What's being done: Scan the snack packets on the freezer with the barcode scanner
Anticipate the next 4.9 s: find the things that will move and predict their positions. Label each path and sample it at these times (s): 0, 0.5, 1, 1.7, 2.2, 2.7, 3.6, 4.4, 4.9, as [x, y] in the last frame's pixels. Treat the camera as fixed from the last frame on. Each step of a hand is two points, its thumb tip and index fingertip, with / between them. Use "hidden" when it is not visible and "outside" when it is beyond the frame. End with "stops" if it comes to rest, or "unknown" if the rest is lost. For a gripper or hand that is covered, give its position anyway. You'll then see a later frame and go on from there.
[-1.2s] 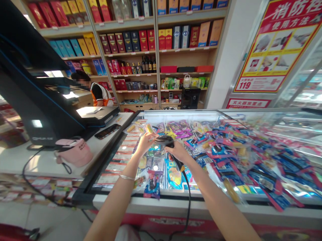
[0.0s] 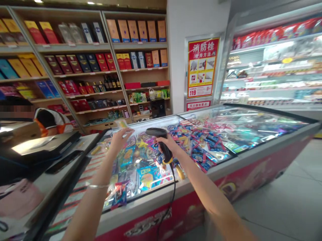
black and yellow barcode scanner: [162, 141] [209, 147] [208, 149] [143, 167] [139, 157] [142, 158] [139, 160] [175, 134] [212, 143]
clear packet with yellow snack: [122, 125] [181, 134] hidden hidden hidden hidden hidden hidden hidden
clear packet with yellow snack: hidden hidden hidden [105, 173] [110, 156] [114, 155] [117, 153] [135, 136] [171, 132]
left hand: [133, 133]/[135, 132] [181, 134]/[180, 129] [174, 133]/[173, 132] [107, 186]/[106, 183] [114, 163]/[113, 159] [116, 158]/[112, 156] [119, 151]/[117, 146] [137, 132]/[133, 128] [171, 130]/[167, 125]
right hand: [157, 140]/[157, 140] [206, 144]/[202, 146] [203, 144]/[200, 145] [137, 166]/[137, 166] [134, 157]/[132, 158] [137, 158]/[136, 160] [137, 165]/[134, 159] [170, 132]/[170, 133] [208, 140]/[208, 140]

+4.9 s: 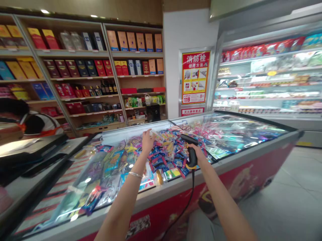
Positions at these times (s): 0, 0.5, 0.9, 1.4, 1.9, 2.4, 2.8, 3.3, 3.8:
black and yellow barcode scanner: [191, 148] [192, 152] [190, 148] [141, 150] [125, 159] [111, 166] [113, 163] [110, 166] [111, 166]
clear packet with yellow snack: hidden hidden hidden hidden [78, 154] [83, 156] [87, 155] [90, 156] [90, 156]
left hand: [155, 135]/[152, 129] [160, 141]/[161, 140] [153, 138]/[153, 136] unknown
right hand: [188, 145]/[188, 146] [189, 148]/[188, 150] [185, 145]/[185, 145] [136, 148]/[137, 149] unknown

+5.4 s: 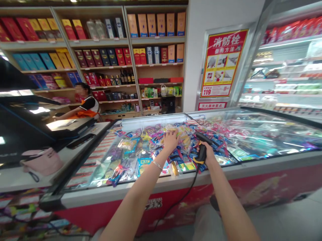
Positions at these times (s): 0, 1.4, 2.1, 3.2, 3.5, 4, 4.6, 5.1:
black and yellow barcode scanner: [203, 146] [137, 148] [132, 153] [132, 152] [136, 141] [197, 134] [200, 143] [162, 132]
clear packet with yellow snack: hidden [122, 138] [116, 136] [119, 138] [118, 134] [158, 127] [168, 128] hidden
left hand: [179, 136]/[178, 130] [124, 141]/[126, 136] [121, 138]/[121, 135] [124, 137]/[124, 134] [123, 136]/[122, 132] [158, 130]/[153, 124] [167, 138]/[168, 135] [121, 129]/[120, 124]
right hand: [200, 141]/[200, 142] [133, 146]/[134, 148] [130, 150]/[129, 154] [127, 149]/[129, 150] [135, 138]/[134, 141] [198, 131]/[191, 134] [199, 140]/[195, 140] [160, 129]/[157, 132]

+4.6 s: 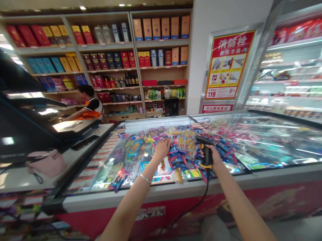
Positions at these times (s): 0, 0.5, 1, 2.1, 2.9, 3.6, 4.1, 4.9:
black and yellow barcode scanner: [206, 149] [166, 136] [136, 154] [137, 152] [137, 152] [140, 146] [201, 137] [212, 148]
blue and pink snack packet: hidden [123, 135] [123, 135] [120, 142] [123, 142] [124, 140] [161, 132] hidden
left hand: [171, 142]/[172, 139] [125, 132]/[123, 127] [124, 134]/[124, 130] [126, 145]/[124, 139] [129, 146]/[130, 140] [129, 144]/[128, 138] [164, 134]/[156, 124] unknown
right hand: [205, 146]/[201, 145] [164, 133]/[161, 136] [133, 150]/[132, 153] [133, 148]/[133, 154] [134, 148]/[134, 154] [137, 143]/[137, 147] [199, 133]/[196, 136] [208, 143]/[208, 144]

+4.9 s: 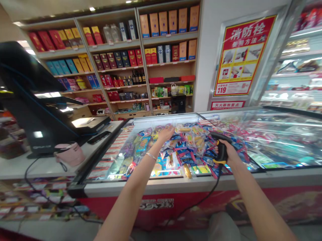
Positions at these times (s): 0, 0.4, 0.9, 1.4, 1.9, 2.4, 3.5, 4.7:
black and yellow barcode scanner: [221, 145] [177, 120] [152, 145] [149, 147] [149, 148] [149, 148] [160, 133] [216, 144]
blue and pink snack packet: hidden [141, 133] [142, 134] [134, 139] [133, 139] [134, 139] [140, 127] hidden
right hand: [218, 140]/[218, 141] [175, 116]/[173, 118] [149, 141]/[149, 146] [145, 144]/[146, 148] [145, 145]/[146, 149] [145, 145]/[146, 149] [156, 129]/[155, 133] [214, 139]/[210, 139]

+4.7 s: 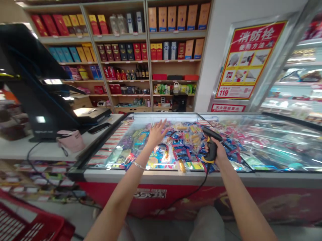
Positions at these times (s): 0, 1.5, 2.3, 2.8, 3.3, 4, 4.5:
black and yellow barcode scanner: [212, 142] [151, 155] [150, 149] [149, 140] [149, 142] [168, 137] [205, 143]
blue and pink snack packet: [129, 161] [131, 139] [128, 139] [126, 138] [127, 140] [143, 130] hidden
left hand: [167, 129]/[166, 119] [135, 142]/[133, 135] [134, 139]/[133, 136] [131, 138]/[131, 137] [131, 138]/[132, 138] [148, 133]/[147, 127] [185, 140]/[185, 132]
right hand: [210, 137]/[206, 137] [148, 148]/[147, 154] [148, 143]/[146, 150] [144, 141]/[147, 142] [143, 144]/[145, 143] [163, 135]/[164, 138] [202, 138]/[203, 139]

